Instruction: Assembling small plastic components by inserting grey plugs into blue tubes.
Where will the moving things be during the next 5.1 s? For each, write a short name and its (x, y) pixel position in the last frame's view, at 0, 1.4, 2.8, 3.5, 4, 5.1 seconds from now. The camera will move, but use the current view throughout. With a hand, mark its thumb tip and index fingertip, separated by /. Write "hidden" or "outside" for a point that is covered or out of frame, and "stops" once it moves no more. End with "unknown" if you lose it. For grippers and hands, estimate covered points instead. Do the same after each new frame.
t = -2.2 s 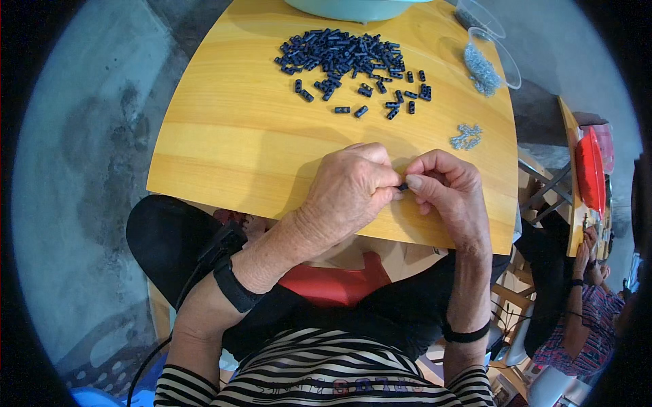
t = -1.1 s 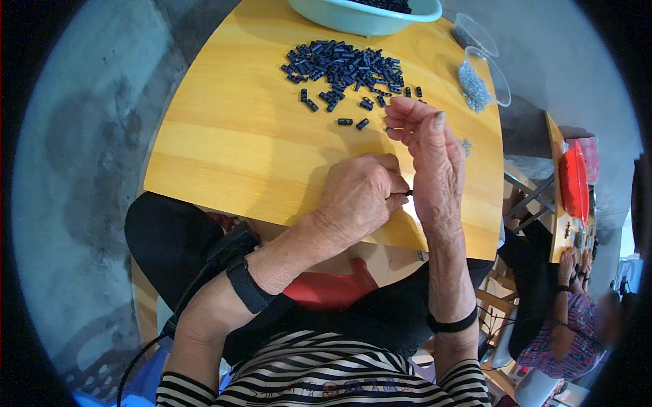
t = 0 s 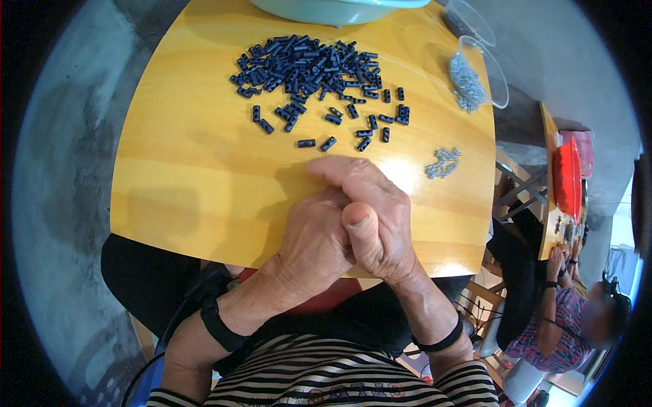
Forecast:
dark blue plastic tube: (332, 119) (332, 119) hidden hidden (347, 195) (344, 198)
left hand: (380, 235)/(372, 218) (320, 143)/(319, 137) (331, 107)/(334, 106) (352, 188)/(360, 175) (352, 200)/(362, 177) (344, 204)/(345, 194)
right hand: (355, 224)/(323, 172) (505, 226)/(511, 207) (388, 244)/(386, 233) (448, 175)/(448, 171) (428, 160)/(430, 162) (430, 167)/(431, 163)

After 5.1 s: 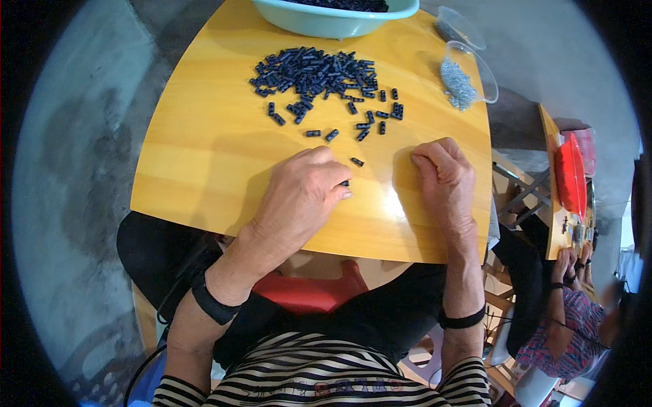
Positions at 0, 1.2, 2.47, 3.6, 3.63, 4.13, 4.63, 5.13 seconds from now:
dark blue plastic tube: (344, 183) (359, 199) (351, 209) (350, 211) (350, 212) (355, 211) stops
small grey plug: hidden (374, 201) (358, 208) hidden hidden hidden hidden (362, 210)
left hand: (344, 187)/(345, 177) (353, 206)/(358, 194) (342, 212)/(344, 202) (344, 211)/(345, 202) (345, 211)/(345, 201) (353, 215)/(353, 205) stops
right hand: (423, 157)/(424, 154) (380, 199)/(374, 193) (364, 210)/(366, 185) (359, 209)/(355, 193) (359, 208)/(355, 192) (368, 202)/(355, 191) (357, 205)/(350, 192) (366, 208)/(355, 193)

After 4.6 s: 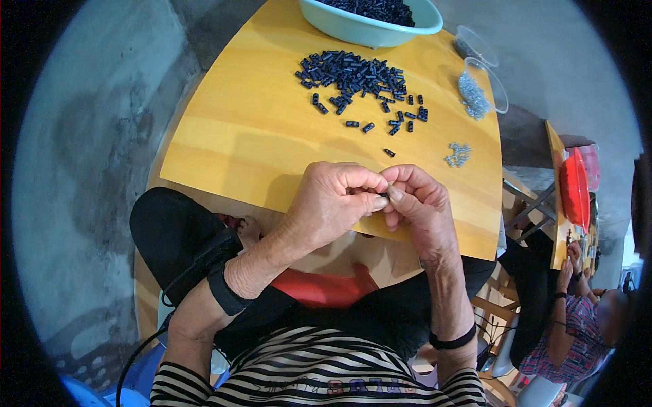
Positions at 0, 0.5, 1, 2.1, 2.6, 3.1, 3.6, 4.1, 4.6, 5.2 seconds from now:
dark blue plastic tube: (384, 195) (389, 194) (382, 194) (380, 183) (384, 186) (384, 189) (384, 185) (383, 185) (383, 175) (387, 179)
dark blue plastic tube: (389, 153) (389, 153) (389, 153) (401, 177) (391, 183) (391, 182) (390, 181) (388, 183) (387, 173) (392, 177)
small grey plug: hidden (392, 194) hidden (383, 183) hidden hidden hidden hidden hidden hidden
left hand: (381, 201)/(384, 192) (383, 198)/(388, 189) (378, 198)/(379, 190) (375, 188)/(378, 180) (378, 189)/(383, 184) (380, 193)/(383, 187) (380, 192)/(383, 187) (380, 190)/(383, 185) (377, 180)/(381, 175) (381, 183)/(384, 180)
right hand: (389, 189)/(381, 178) (397, 191)/(387, 179) (389, 192)/(381, 182) (404, 177)/(404, 173) (394, 190)/(395, 181) (407, 192)/(396, 186) (394, 191)/(392, 176) (393, 184)/(390, 182) (391, 174)/(391, 172) (395, 172)/(393, 171)

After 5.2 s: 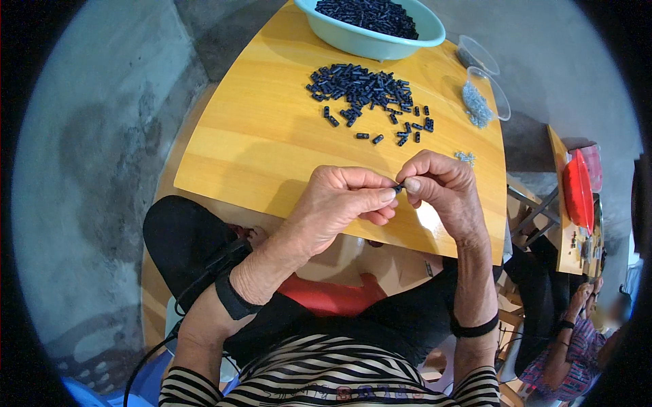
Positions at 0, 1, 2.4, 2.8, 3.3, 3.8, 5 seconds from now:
right hand: (404, 181)/(401, 181) (392, 179)/(392, 181) (402, 177)/(397, 172) (398, 184)/(394, 177) (403, 178)/(398, 174) (417, 116)/(385, 123) (376, 143)/(355, 150)

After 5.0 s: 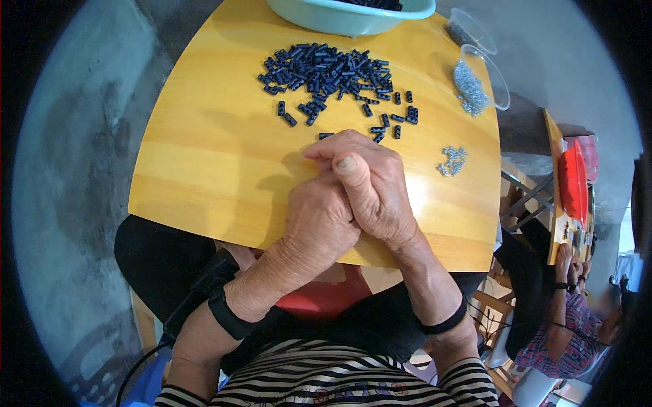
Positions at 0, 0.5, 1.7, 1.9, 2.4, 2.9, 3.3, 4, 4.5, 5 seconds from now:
dark blue plastic tube: hidden (381, 201) (478, 234) hidden hidden hidden hidden hidden hidden hidden
dark blue plastic tube: hidden (383, 197) (481, 230) hidden hidden hidden hidden hidden hidden hidden
small grey plug: hidden hidden hidden hidden hidden hidden hidden hidden (414, 177) (398, 190)
left hand: (368, 202)/(363, 191) (374, 207)/(365, 201) (343, 170)/(346, 161) (319, 140)/(322, 128) (323, 142)/(326, 122) (339, 142)/(341, 127) (343, 144)/(344, 137) (343, 149)/(348, 140) (389, 187)/(388, 176) (390, 190)/(388, 184)
right hand: (339, 157)/(318, 155) (448, 148)/(414, 141) (473, 238)/(481, 219) (519, 220)/(525, 207) (508, 207)/(513, 193) (444, 167)/(447, 165) (438, 165)/(438, 158) (435, 163)/(439, 162) (421, 181)/(428, 177) (402, 195)/(409, 191)

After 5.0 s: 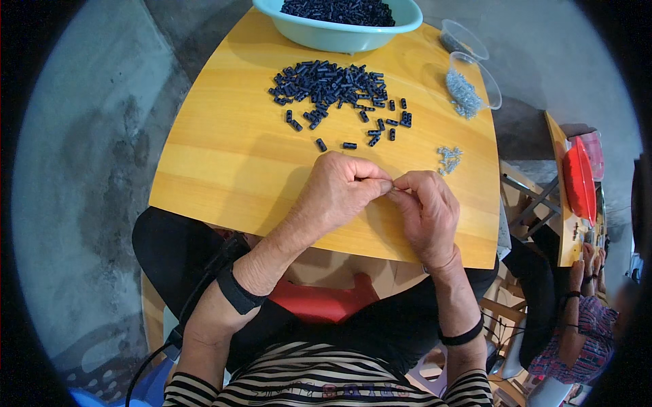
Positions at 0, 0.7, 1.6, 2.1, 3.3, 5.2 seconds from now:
right hand: (398, 192)/(403, 187) (398, 196)/(401, 192) (399, 198)/(400, 194) (396, 203)/(401, 201) (397, 201)/(400, 197) (408, 193)/(409, 189)

